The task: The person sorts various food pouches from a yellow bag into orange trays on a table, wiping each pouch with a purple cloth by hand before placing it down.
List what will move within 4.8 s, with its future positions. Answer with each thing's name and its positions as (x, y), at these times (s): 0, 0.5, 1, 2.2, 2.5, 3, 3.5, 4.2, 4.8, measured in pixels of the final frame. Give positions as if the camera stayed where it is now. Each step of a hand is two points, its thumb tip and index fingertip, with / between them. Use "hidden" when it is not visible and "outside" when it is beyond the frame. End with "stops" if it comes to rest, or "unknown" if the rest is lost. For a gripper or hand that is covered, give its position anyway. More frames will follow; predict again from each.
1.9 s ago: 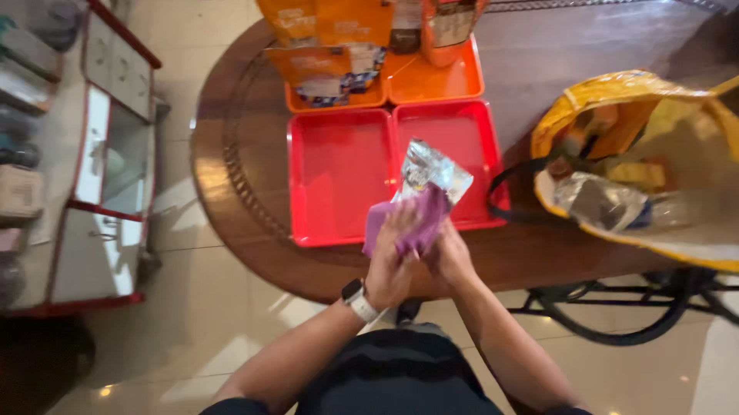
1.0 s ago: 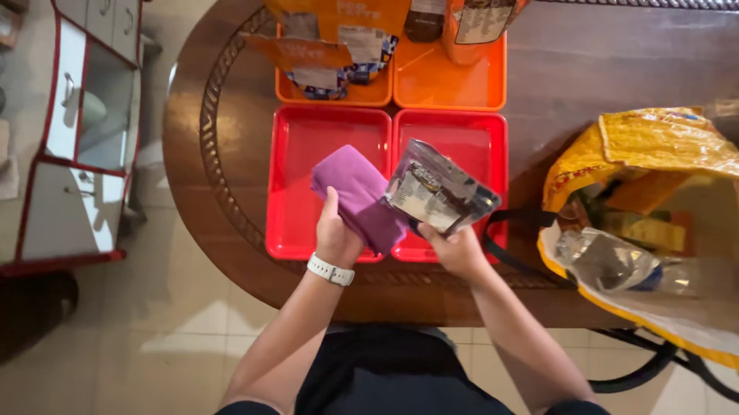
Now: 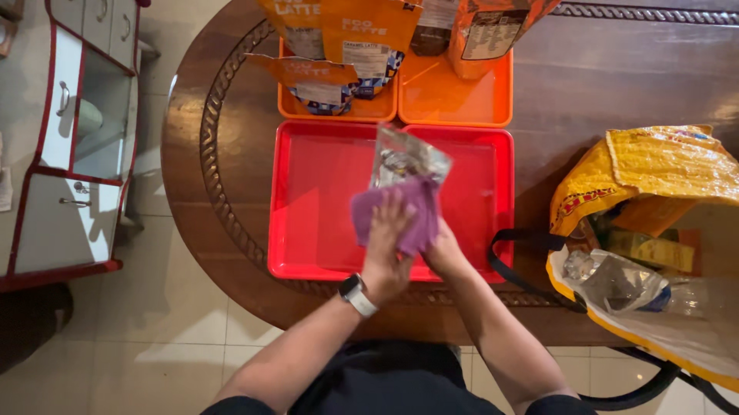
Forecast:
purple cloth: (397, 217) (384, 180) (340, 180) (364, 175) (369, 177) (357, 196) stops
small silver foil pouch with label: (406, 175) (416, 186) (425, 181) (409, 148) (458, 89) (444, 50) (439, 55) (436, 68) (434, 64)
left hand: (414, 239)/(414, 200) (384, 205)/(392, 189) (316, 184)/(336, 165) (377, 169)/(382, 170) (358, 164)/(363, 162) (343, 183)/(350, 178) stops
right hand: (417, 223)/(410, 204) (419, 227)/(414, 197) (425, 210)/(434, 189) (432, 157)/(431, 143) (485, 103)/(482, 96) (468, 68)/(470, 63) (464, 66)/(464, 58) (450, 96)/(453, 72) (452, 85)/(452, 82)

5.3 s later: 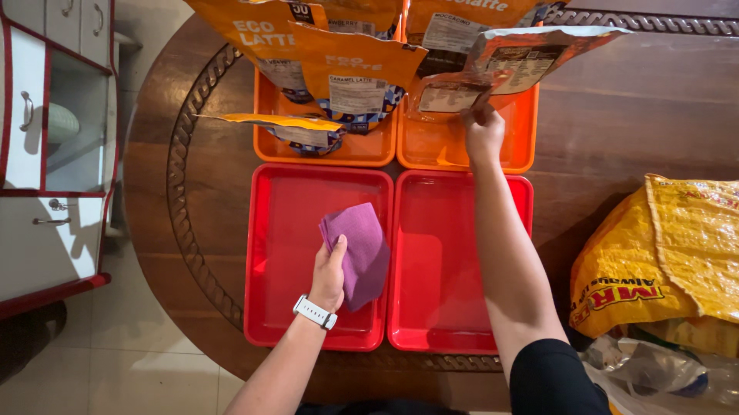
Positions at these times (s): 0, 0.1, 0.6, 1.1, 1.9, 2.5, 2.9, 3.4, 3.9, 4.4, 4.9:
purple cloth: (357, 254) (357, 254) (358, 255) (369, 278) (396, 324) (520, 391) (542, 407) (538, 390) outside outside outside
small silver foil pouch with label: (449, 96) (450, 94) (451, 85) (465, 93) stops
clear-backed silver pouch with dark contents: (644, 368) (644, 368) (644, 368) (644, 368) (644, 368) (628, 333) (639, 346) outside outside (464, 387) (426, 372)
left hand: (340, 237)/(351, 227) (340, 237)/(351, 227) (342, 238)/(354, 228) (355, 262)/(368, 250) (384, 310)/(395, 292) (510, 378)/(516, 353) (535, 398)/(537, 366) (517, 410)/(524, 360) outside/(491, 406) outside/(412, 377) outside/(372, 375)
right hand: (465, 111)/(467, 110) (464, 111)/(467, 112) (468, 116)/(478, 108) (464, 136)/(470, 133) (516, 364)/(521, 355) (645, 381)/(683, 334) (668, 394)/(696, 354) outside outside/(655, 396) outside/(517, 383) outside/(431, 379)

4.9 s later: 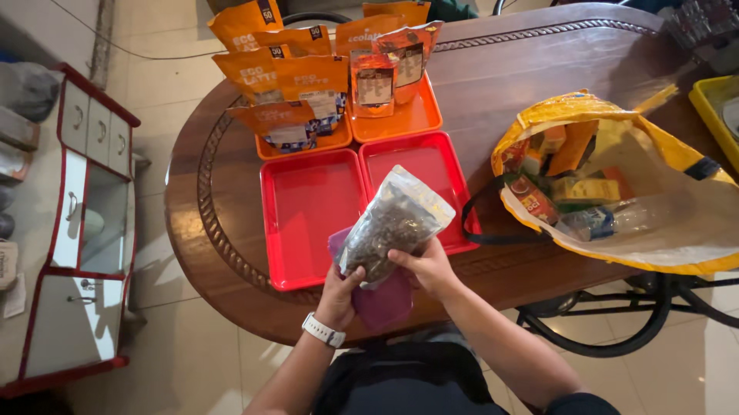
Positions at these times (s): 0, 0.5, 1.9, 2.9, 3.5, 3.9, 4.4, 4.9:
purple cloth: (376, 290) (368, 282) (346, 226) (335, 218) (344, 248) (326, 216) (333, 206) (330, 219)
clear-backed silver pouch with dark contents: (394, 227) (382, 216) (375, 218) (357, 260) (353, 240) (353, 266) (366, 259) (361, 264)
left hand: (363, 268)/(360, 244) (358, 264)/(356, 240) (365, 241)/(357, 207) (357, 239)/(352, 199) (367, 266)/(369, 231) (340, 236)/(324, 201) (353, 224)/(342, 186) (352, 239)/(343, 198)
right hand: (393, 252)/(396, 224) (389, 232)/(396, 202) (387, 238)/(374, 225) (367, 276)/(361, 240) (372, 268)/(363, 246) (371, 283)/(358, 247) (382, 276)/(364, 248) (373, 277)/(357, 256)

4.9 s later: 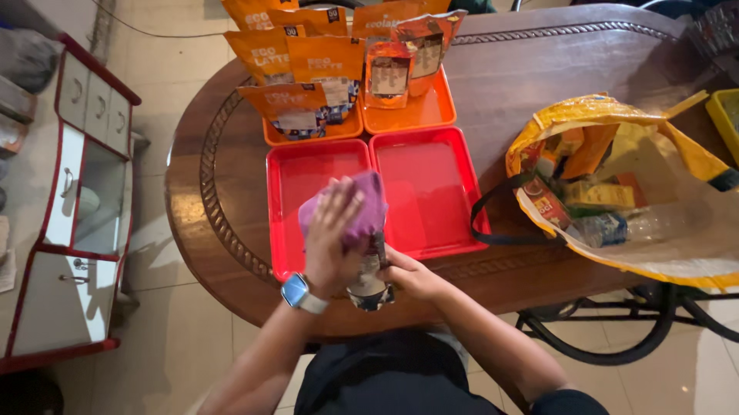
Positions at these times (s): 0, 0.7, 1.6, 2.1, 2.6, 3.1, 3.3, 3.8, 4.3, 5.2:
purple cloth: (346, 210) (373, 257) (391, 218) (394, 210) (385, 235) (387, 242) (359, 206) (355, 198) (357, 210) (383, 220)
clear-backed silver pouch with dark contents: (369, 258) (370, 214) (405, 238) (408, 218) (394, 202) (393, 200) (375, 255) (377, 254) (377, 256) (403, 229)
left hand: (366, 232)/(361, 189) (394, 285)/(407, 248) (393, 248)/(393, 204) (401, 234)/(393, 193) (401, 264)/(404, 219) (404, 270)/(404, 228) (369, 228)/(355, 190) (359, 225)/(354, 184) (360, 233)/(355, 193) (396, 243)/(398, 208)
right hand: (382, 271)/(366, 250) (391, 266)/(384, 227) (410, 270)/(415, 222) (421, 251)/(427, 205) (411, 238)/(410, 210) (400, 239)/(421, 188) (378, 274)/(384, 215) (382, 274)/(384, 219) (381, 277)/(382, 223) (405, 253)/(419, 205)

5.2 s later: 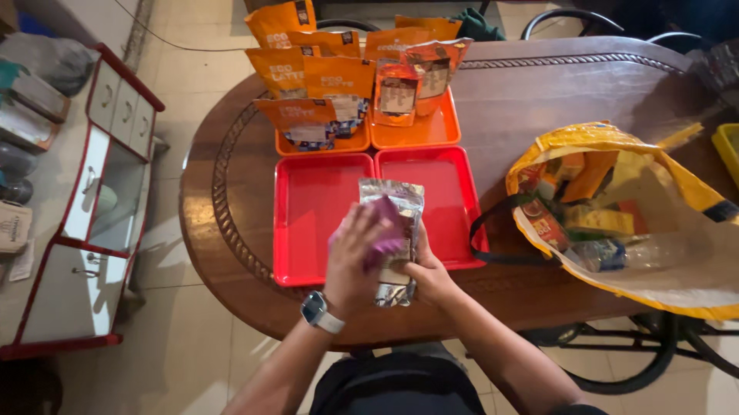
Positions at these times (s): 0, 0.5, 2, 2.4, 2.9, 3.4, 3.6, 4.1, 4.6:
purple cloth: (374, 233) (397, 259) (365, 252) (359, 219) (358, 209) (359, 214) (363, 241) (374, 253) (354, 207)
clear-backed silver pouch with dark contents: (396, 242) (414, 223) (358, 224) (380, 268) (379, 258) (371, 256) (347, 220) (360, 218) (375, 249)
left hand: (386, 256)/(388, 222) (416, 286)/(430, 253) (396, 277)/(396, 231) (367, 241)/(355, 200) (365, 231)/(355, 191) (368, 237)/(350, 194) (383, 262)/(381, 219) (394, 275)/(404, 241) (358, 227)/(351, 190)
right hand: (397, 267)/(412, 219) (426, 263)/(427, 235) (379, 297)/(376, 255) (382, 291)/(388, 239) (382, 276)/(387, 228) (373, 274)/(377, 225) (367, 283)/(368, 242) (372, 271)/(376, 236) (380, 272)/(387, 225)

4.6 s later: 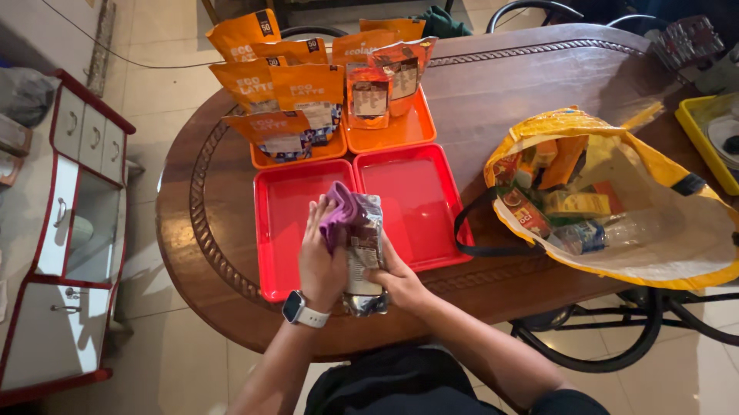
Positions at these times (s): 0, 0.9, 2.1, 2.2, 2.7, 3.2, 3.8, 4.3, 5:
purple cloth: (338, 216) (352, 236) (353, 226) (354, 249) (353, 249) (347, 243) (350, 273) (362, 258) (351, 216)
clear-backed silver pouch with dark contents: (365, 255) (368, 259) (369, 282) (373, 289) (370, 290) (360, 301) (343, 236) (374, 215) (373, 253)
left hand: (345, 234)/(335, 199) (371, 234)/(356, 201) (355, 244)/(353, 209) (364, 260)/(366, 227) (364, 267)/(360, 233) (362, 262)/(361, 228) (379, 288)/(386, 246) (372, 285)/(368, 244) (361, 242)/(352, 198)
right hand: (371, 277)/(375, 230) (372, 277)/(377, 235) (376, 297)/(371, 248) (373, 297)/(367, 249) (372, 293)/(369, 250) (365, 300)/(358, 261) (367, 288)/(356, 258) (384, 254)/(391, 214) (382, 273)/(383, 226)

